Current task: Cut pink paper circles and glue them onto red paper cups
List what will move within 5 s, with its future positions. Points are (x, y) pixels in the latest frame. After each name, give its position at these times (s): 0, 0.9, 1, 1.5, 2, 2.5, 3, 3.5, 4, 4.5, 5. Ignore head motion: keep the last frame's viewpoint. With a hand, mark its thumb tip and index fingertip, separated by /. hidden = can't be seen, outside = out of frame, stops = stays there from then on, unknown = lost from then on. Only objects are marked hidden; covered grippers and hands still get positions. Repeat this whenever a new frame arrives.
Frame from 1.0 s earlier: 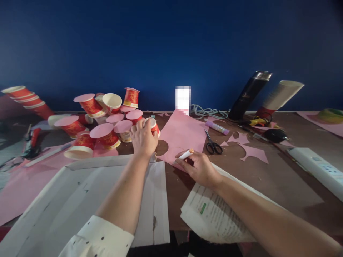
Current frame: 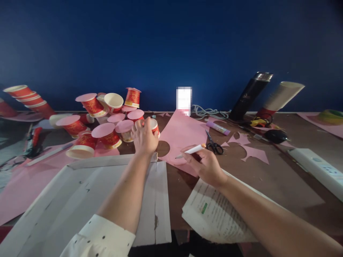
red paper cup: (154, 129) (161, 124) (162, 124) (157, 116) stops
white marker pen: (193, 150) (220, 142) (219, 142) (220, 140) (232, 137) (227, 136) (228, 130) (225, 120) (199, 107) (205, 113) (247, 149)
left hand: (155, 130)/(150, 118) (157, 133)/(150, 128) (155, 136)/(151, 133) (160, 132)/(159, 132) (180, 141)/(183, 139) (184, 143)/(187, 142) (190, 146)/(191, 146) (180, 141)/(182, 141) (168, 136)/(169, 143) (172, 136)/(171, 133) (163, 140)/(159, 135)
right hand: (184, 154)/(181, 154) (195, 145)/(190, 140) (194, 145)/(190, 141) (196, 143)/(192, 140) (200, 140)/(195, 137) (195, 142)/(191, 141) (197, 138)/(196, 147) (193, 142)/(192, 144) (196, 145)/(190, 146) (201, 143)/(193, 144) (216, 147)/(216, 147)

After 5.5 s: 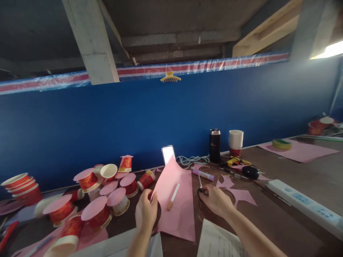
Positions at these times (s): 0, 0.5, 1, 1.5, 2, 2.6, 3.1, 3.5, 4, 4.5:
pink paper sheet with a circular cutout: (177, 200) (161, 173) (156, 174) (167, 168) (183, 178) (182, 196) (188, 204) (184, 200) (178, 196) (165, 184)
black-handled scissors: (202, 189) (199, 185) (197, 189) (201, 182) (204, 177) (206, 177) (209, 177) (208, 176) stops
left hand: (153, 193)/(153, 194) (146, 186)/(144, 190) (146, 184)/(143, 190) (159, 189)/(158, 184) (164, 192)/(169, 191) (163, 191)/(162, 193) (173, 198)/(172, 202) (175, 200)/(173, 197) (168, 197)/(171, 198) (156, 187)/(159, 184)
right hand: (202, 191)/(203, 195) (199, 185)/(198, 181) (191, 185)/(194, 190) (194, 184)/(196, 177) (199, 186)/(200, 173) (203, 187)/(200, 175) (208, 186)/(202, 179) (206, 184)/(202, 178) (204, 184)/(200, 175) (202, 179)/(204, 177)

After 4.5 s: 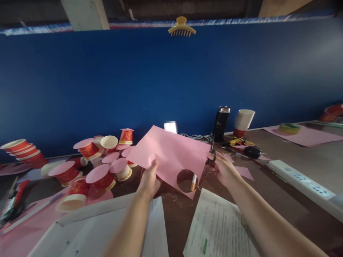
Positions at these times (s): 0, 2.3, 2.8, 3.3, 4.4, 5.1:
pink paper sheet with a circular cutout: (170, 156) (171, 170) (183, 179) (178, 187) (173, 201) (177, 203)
black-handled scissors: (212, 151) hidden (214, 151) (199, 164) (197, 171) (195, 172)
left hand: (158, 159)/(161, 157) (186, 179)/(186, 174) unknown

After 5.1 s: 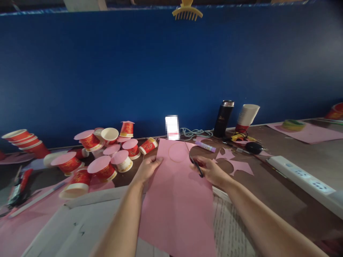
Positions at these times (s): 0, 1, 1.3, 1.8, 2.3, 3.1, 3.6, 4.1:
right hand: (189, 166)/(192, 167) (190, 160)/(193, 166) (191, 160)/(192, 165) (190, 161)/(188, 162) (190, 162)/(188, 163) (191, 162)/(196, 168) (192, 162)/(195, 168) (192, 162)/(202, 169)

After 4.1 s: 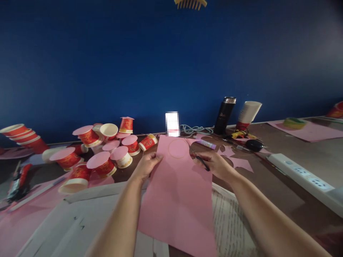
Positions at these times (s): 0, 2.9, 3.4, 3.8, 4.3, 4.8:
pink paper sheet with a circular cutout: (177, 193) (173, 191) (174, 192) (174, 192) (174, 195) (178, 185)
black-handled scissors: (202, 162) (204, 162) (206, 163) (207, 163) (210, 167) hidden
left hand: (164, 155)/(164, 156) (166, 158)/(166, 159) (167, 158)/(166, 160) (167, 160)/(166, 161) (167, 161)/(166, 162) (169, 166)/(169, 159)

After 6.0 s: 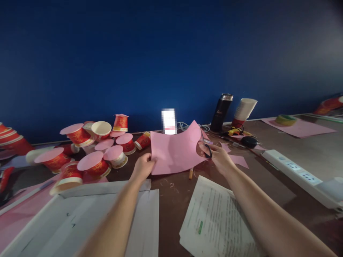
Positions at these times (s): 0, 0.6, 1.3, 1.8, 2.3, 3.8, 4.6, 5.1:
pink paper sheet with a circular cutout: (176, 151) (166, 133) (169, 132) (166, 132) (165, 135) (171, 145) (170, 149) (171, 146)
left hand: (158, 158)/(157, 159) (144, 146)/(142, 150) (144, 146)/(143, 145) (141, 144)/(140, 145) unknown
right hand: (200, 144)/(199, 148) (202, 143)/(199, 139) (204, 141)/(201, 139) (204, 142)/(202, 140) (202, 144)/(199, 140) (197, 146)/(196, 143) (199, 144)/(198, 143) (203, 142)/(203, 147)

